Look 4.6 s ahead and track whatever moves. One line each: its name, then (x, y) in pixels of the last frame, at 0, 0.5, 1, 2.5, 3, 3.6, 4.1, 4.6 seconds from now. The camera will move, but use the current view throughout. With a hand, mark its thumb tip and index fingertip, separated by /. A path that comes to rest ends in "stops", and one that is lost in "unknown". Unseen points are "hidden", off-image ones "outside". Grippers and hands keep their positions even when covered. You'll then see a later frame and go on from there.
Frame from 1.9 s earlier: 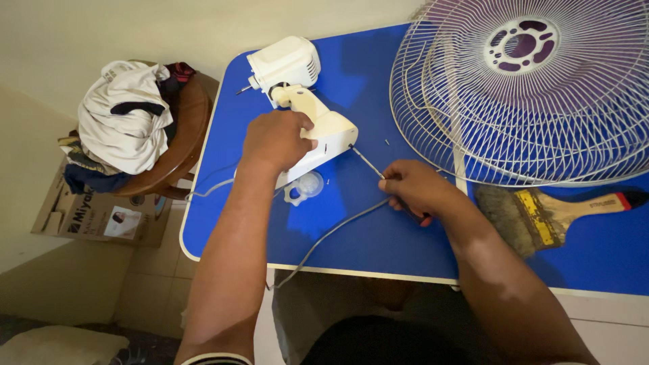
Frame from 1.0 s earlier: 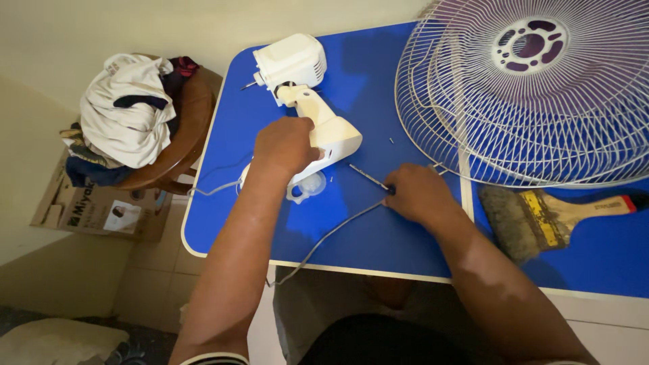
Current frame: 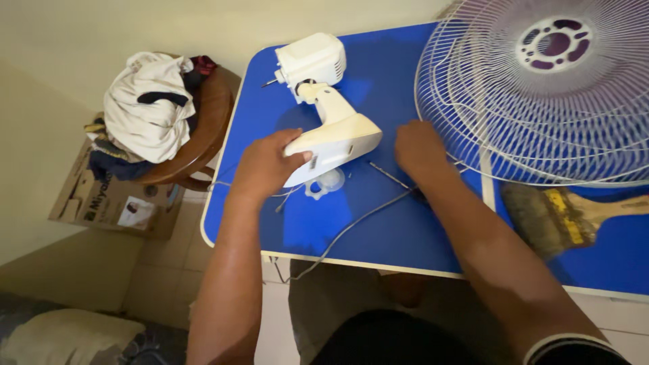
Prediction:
white fan motor and base unit: (339, 118) (344, 111) (353, 102) stops
left hand: (310, 156)/(298, 130) (318, 146)/(306, 124) (325, 132)/(313, 114) (330, 133)/(317, 117) (332, 133)/(319, 117) (335, 139)/(322, 122) stops
right hand: (404, 139)/(405, 138) (407, 127)/(404, 123) (362, 158)/(362, 150) (354, 158)/(359, 154) (355, 156)/(360, 154) (355, 159)/(360, 160) (355, 157)/(360, 158) (353, 163)/(357, 162)

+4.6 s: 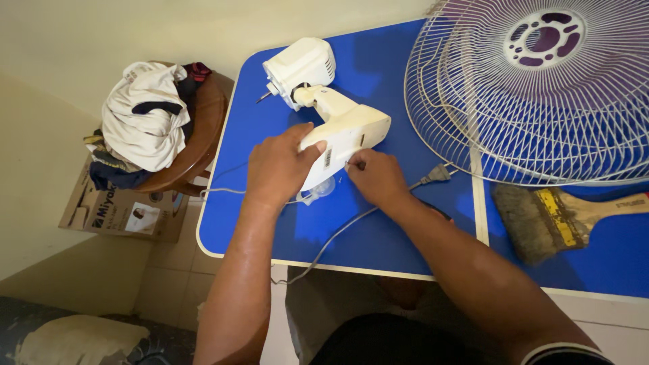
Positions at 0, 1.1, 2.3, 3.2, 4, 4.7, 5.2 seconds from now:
screwdriver with red and black handle: (422, 203) (422, 203) (422, 203) (422, 203) (409, 199) (399, 195) (400, 202)
right hand: (347, 167)/(351, 165) (349, 166)/(352, 164) (348, 164)/(353, 166) (346, 168)/(352, 167) (354, 162)/(361, 161) (407, 208)/(411, 197) (410, 216)/(411, 202)

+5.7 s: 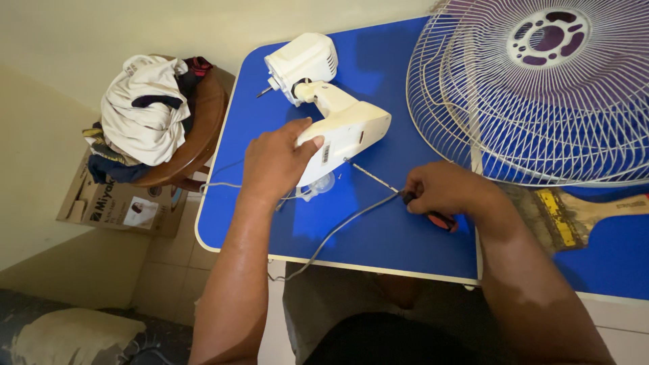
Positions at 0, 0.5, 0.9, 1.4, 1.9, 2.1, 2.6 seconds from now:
right hand: (413, 211)/(411, 197) (413, 211)/(411, 196) (410, 211)/(411, 196) (411, 212)/(409, 196) (412, 209)/(407, 199) (410, 200)/(403, 196) (400, 204)/(406, 192)

